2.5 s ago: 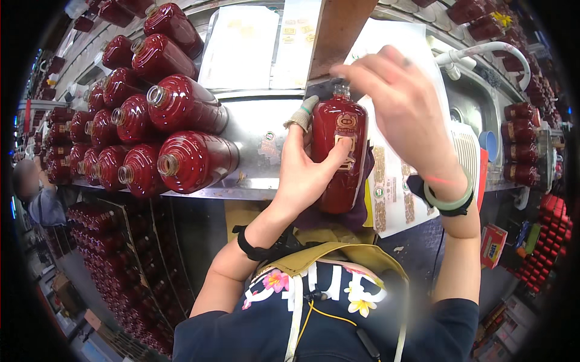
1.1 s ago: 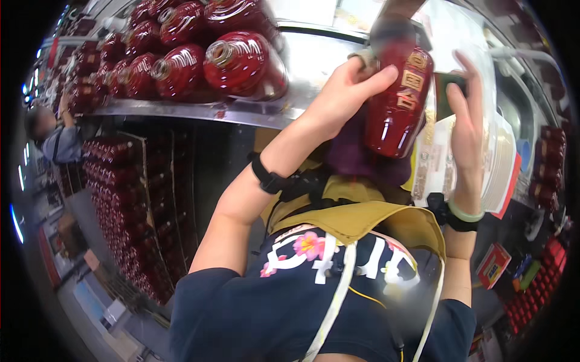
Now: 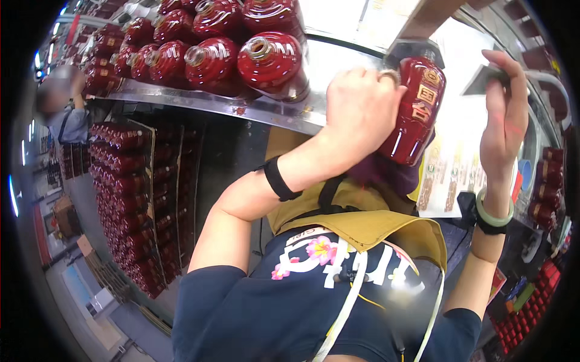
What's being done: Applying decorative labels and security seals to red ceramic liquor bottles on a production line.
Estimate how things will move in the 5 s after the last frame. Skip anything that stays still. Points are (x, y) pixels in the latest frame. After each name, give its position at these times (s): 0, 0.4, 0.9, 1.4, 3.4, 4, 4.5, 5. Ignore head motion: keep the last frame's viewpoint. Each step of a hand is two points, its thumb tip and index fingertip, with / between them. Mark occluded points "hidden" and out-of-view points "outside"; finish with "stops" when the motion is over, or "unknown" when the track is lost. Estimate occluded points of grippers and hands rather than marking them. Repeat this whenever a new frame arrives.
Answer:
green squeegee card: (485, 81) (314, 178) (300, 143) (305, 122) (307, 164) (308, 195) (514, 114) (448, 114)
left hand: (399, 93)/(380, 98) (385, 155)/(371, 153) (416, 220)/(410, 216) (383, 220)/(378, 218) (383, 234)/(378, 231) (386, 230)/(384, 224) (405, 145)/(416, 113) (416, 83)/(402, 54)
right hand: (488, 81)/(487, 53) (303, 195)/(291, 169) (293, 151)/(297, 144) (307, 130)/(310, 122) (285, 193)/(276, 175) (303, 196)/(276, 197) (513, 80)/(488, 56) (427, 96)/(436, 79)

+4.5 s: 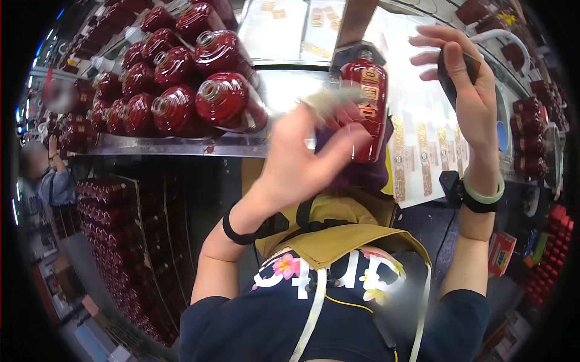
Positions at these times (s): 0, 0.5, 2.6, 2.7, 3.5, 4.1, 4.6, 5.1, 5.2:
green squeegee card: (456, 77) (401, 103) (434, 97) (433, 93) (357, 124) hidden hidden hidden hidden
gold band label with green seal: hidden hidden hidden hidden hidden (376, 54) (385, 60) (399, 55) (399, 55)
left hand: (359, 141)/(361, 110) (361, 83)/(346, 60) (376, 121)/(374, 73) (376, 123)/(375, 73) (307, 115)/(325, 85) (290, 92)/(320, 80) (299, 88)/(324, 75) (284, 90)/(306, 76) (295, 84)/(319, 73)
right hand: (445, 46)/(416, 34) (376, 92)/(383, 74) (440, 88)/(444, 76) (439, 84)/(443, 71) (378, 140)/(370, 133) (400, 61)/(382, 39) (404, 69)/(388, 54) (447, 71)/(442, 58) (472, 93)/(471, 93)

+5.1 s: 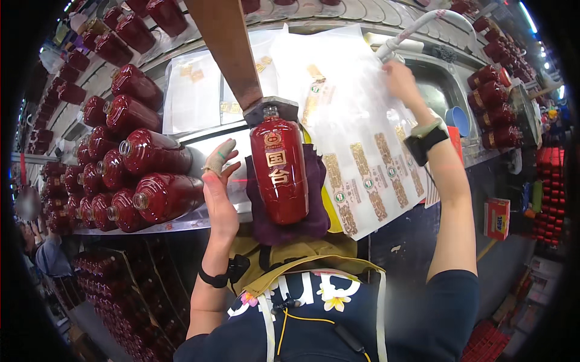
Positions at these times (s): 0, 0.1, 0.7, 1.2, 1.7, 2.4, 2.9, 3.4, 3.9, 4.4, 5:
gold band label with green seal: (314, 93) (314, 93) (321, 92) (369, 94) (342, 146) (271, 233) (277, 201) stops
left hand: (202, 175)/(229, 143) (211, 167)/(240, 136) (220, 172)/(249, 134) (210, 178)/(240, 144) (250, 154)/(261, 123) (269, 212)/(274, 188) (265, 182)/(261, 165) (268, 182)/(261, 163) (265, 182)/(261, 163) (273, 183)/(251, 151) (296, 192)/(259, 149)
right hand: (390, 75)/(382, 63) (425, 87)/(424, 87) (346, 79)/(324, 71) (384, 92)/(397, 85) (367, 92)/(381, 100) (317, 204)/(327, 201) (317, 177)/(320, 180) (317, 178)/(318, 181) (317, 178)/(318, 181) (317, 178)/(319, 181) (318, 175)/(320, 175)

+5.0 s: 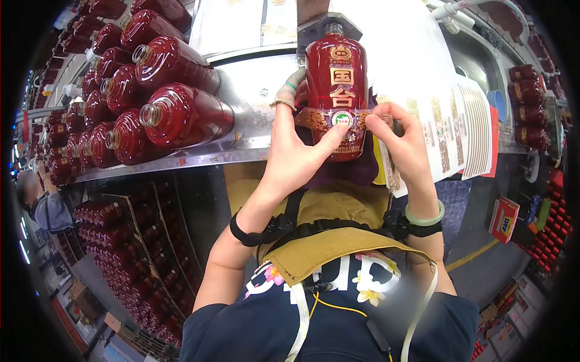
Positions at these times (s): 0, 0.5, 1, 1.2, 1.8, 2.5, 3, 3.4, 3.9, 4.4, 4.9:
green squeegee card: (397, 128) (346, 101) (392, 117) (388, 119) (348, 154) (385, 118) (391, 121) (387, 126) (382, 135) (384, 123) (383, 123)
left hand: (347, 127)/(304, 75) (349, 126)/(309, 72) (333, 127)/(305, 74) (332, 133)/(304, 75) (308, 114)/(299, 78) (308, 113)/(300, 101) (297, 112)/(281, 84) (337, 169)/(320, 116) (334, 154)/(317, 101) (326, 151)/(319, 113) (321, 148)/(314, 111)
right hand: (370, 114)/(369, 116) (367, 112)/(345, 92) (360, 120)/(370, 82) (354, 125)/(361, 90) (351, 191)/(338, 182) (345, 116)/(367, 84) (353, 130)/(376, 88) (339, 145)/(375, 81) (339, 156)/(370, 85) (355, 117)/(360, 89) (354, 117)/(361, 90)

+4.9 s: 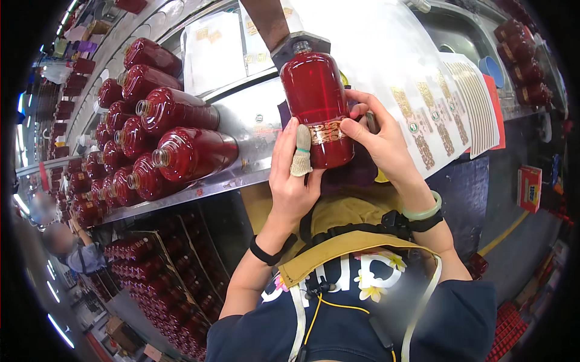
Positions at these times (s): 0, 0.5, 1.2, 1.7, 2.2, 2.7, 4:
green squeegee card: (372, 122) (371, 122) (363, 117) (361, 108) (354, 127) (364, 119) (375, 121)
left hand: (320, 159)/(302, 127) (330, 166)/(306, 129) (344, 159)/(329, 116) (318, 150)/(283, 110) (328, 155)/(288, 108) (319, 142)/(294, 106) (342, 125)/(286, 89)
right hand: (341, 124)/(344, 96) (342, 122)/(344, 96) (371, 108)/(371, 91) (363, 98)/(360, 83) (367, 152)/(354, 146) (373, 123)/(370, 115) (376, 119)/(380, 107)

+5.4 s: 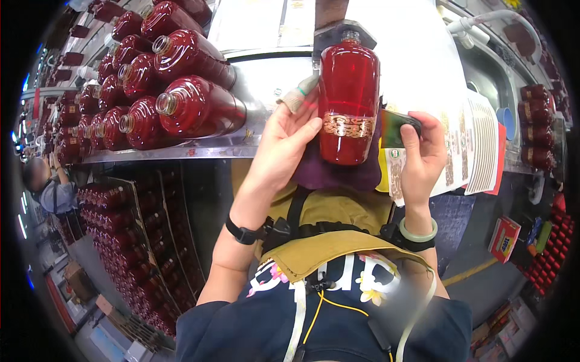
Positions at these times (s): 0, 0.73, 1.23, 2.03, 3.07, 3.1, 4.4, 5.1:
red liquor bottle with gold characters: (348, 101) (348, 101) (348, 101) (345, 99) (310, 86) (309, 85) (313, 76) (309, 74)
green squeegee card: (398, 129) (395, 137) (390, 126) (366, 154) (321, 171) (318, 170) (318, 168) hidden
gold band label with green seal: (348, 126) (350, 126) (346, 126) (352, 128) (308, 111) (306, 110) (303, 103) hidden
left hand: (321, 117)/(307, 78) (336, 128)/(321, 91) (326, 119)/(312, 108) (353, 178)/(340, 114) (303, 138)/(287, 106) (305, 138)/(288, 105) (297, 134)/(285, 104) (302, 133)/(278, 100)
right hand: (400, 128)/(405, 116) (403, 117)/(397, 106) (358, 122)/(376, 111) (378, 165)/(372, 160) (346, 173)/(342, 169) (339, 180)/(333, 176) (333, 165)/(339, 164) (295, 154)/(304, 149)

